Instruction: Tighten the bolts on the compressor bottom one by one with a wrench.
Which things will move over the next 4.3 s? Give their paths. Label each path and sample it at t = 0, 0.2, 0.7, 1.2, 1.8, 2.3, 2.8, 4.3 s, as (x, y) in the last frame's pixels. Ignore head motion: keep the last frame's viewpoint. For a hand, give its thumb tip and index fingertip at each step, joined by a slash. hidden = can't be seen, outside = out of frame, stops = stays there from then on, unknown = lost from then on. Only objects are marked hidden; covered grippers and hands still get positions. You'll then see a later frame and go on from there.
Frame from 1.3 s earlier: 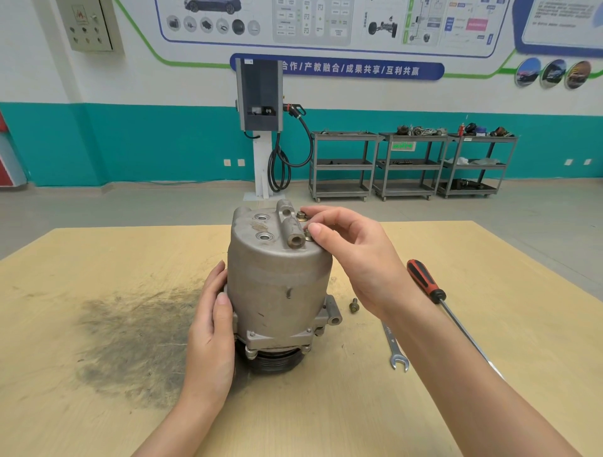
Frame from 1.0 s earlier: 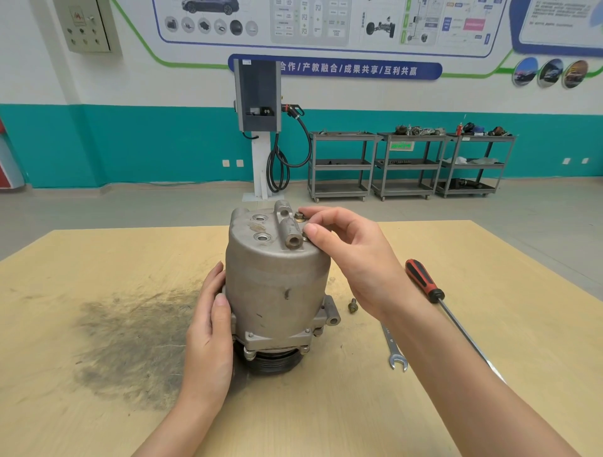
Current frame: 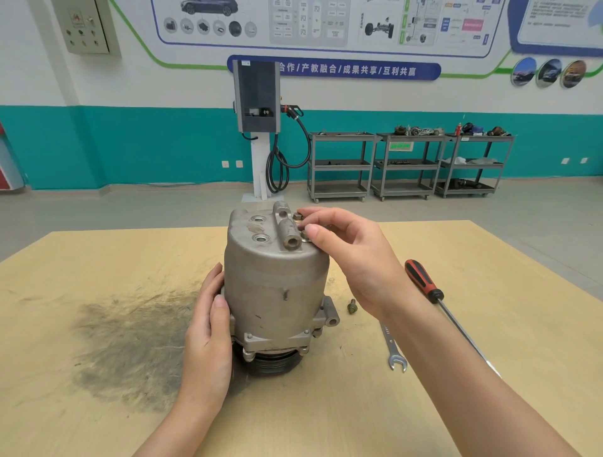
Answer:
right hand: (304, 231)/(300, 229) (302, 231)/(301, 233) (307, 234)/(301, 229) (304, 234)/(302, 230) (303, 235)/(300, 231) (302, 233)/(302, 234) (306, 233)/(303, 230) (379, 313)/(380, 313)

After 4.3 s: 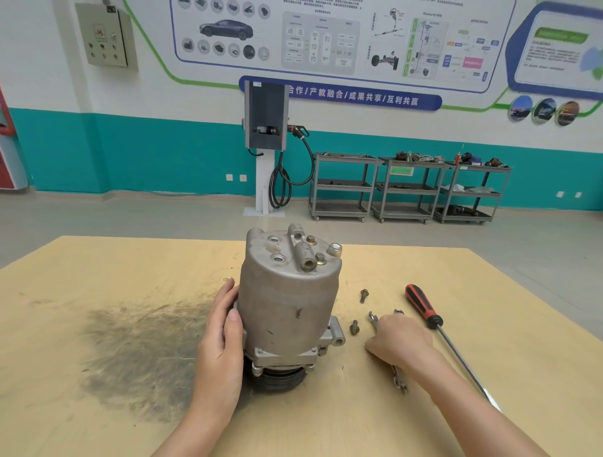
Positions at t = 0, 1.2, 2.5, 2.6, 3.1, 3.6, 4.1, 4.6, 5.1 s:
double open-end wrench: (386, 351) (407, 233) (345, 239) (343, 241) (345, 221) (355, 218) (402, 242) (386, 319) (376, 348)
left hand: (233, 311)/(241, 283) (232, 312)/(240, 283) (282, 343)/(246, 282) (281, 345)/(246, 283) (289, 344)/(250, 283) (290, 342)/(246, 282) (304, 341)/(244, 285) (302, 346)/(221, 283) (307, 354)/(236, 298)
right hand: (380, 337)/(381, 337) (407, 219)/(364, 218) (360, 223)/(346, 237) (362, 225)/(346, 237) (359, 204)/(346, 222) (366, 202)/(353, 219) (408, 225)/(392, 245) (401, 331)/(386, 317) (364, 313)/(372, 316)

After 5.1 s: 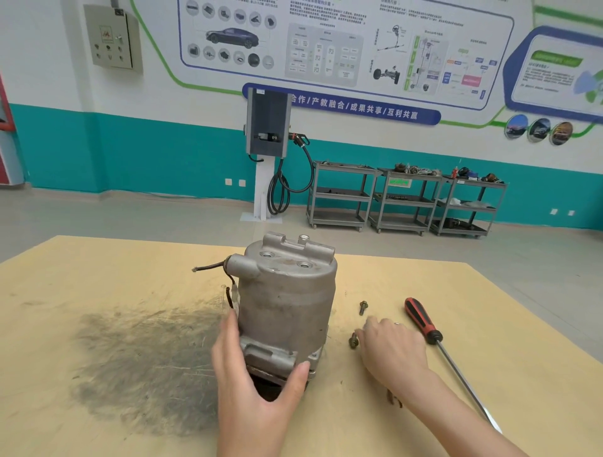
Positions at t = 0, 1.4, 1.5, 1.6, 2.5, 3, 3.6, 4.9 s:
short hex bolt: (353, 341) (308, 251) (308, 251) (306, 251) (304, 258) (306, 259) hidden (305, 265)
left hand: (308, 368)/(238, 307) (278, 344)/(232, 297) (278, 344)/(231, 297) (283, 341)/(234, 298) (277, 344)/(232, 299) (282, 334)/(234, 300) (279, 343)/(232, 299) (277, 341)/(232, 297)
right hand: (363, 326)/(371, 329) (316, 245)/(304, 237) (314, 244)/(302, 236) (311, 246)/(299, 236) (309, 246)/(290, 249) (304, 246)/(294, 247) (296, 248)/(306, 255) (300, 247)/(302, 251)

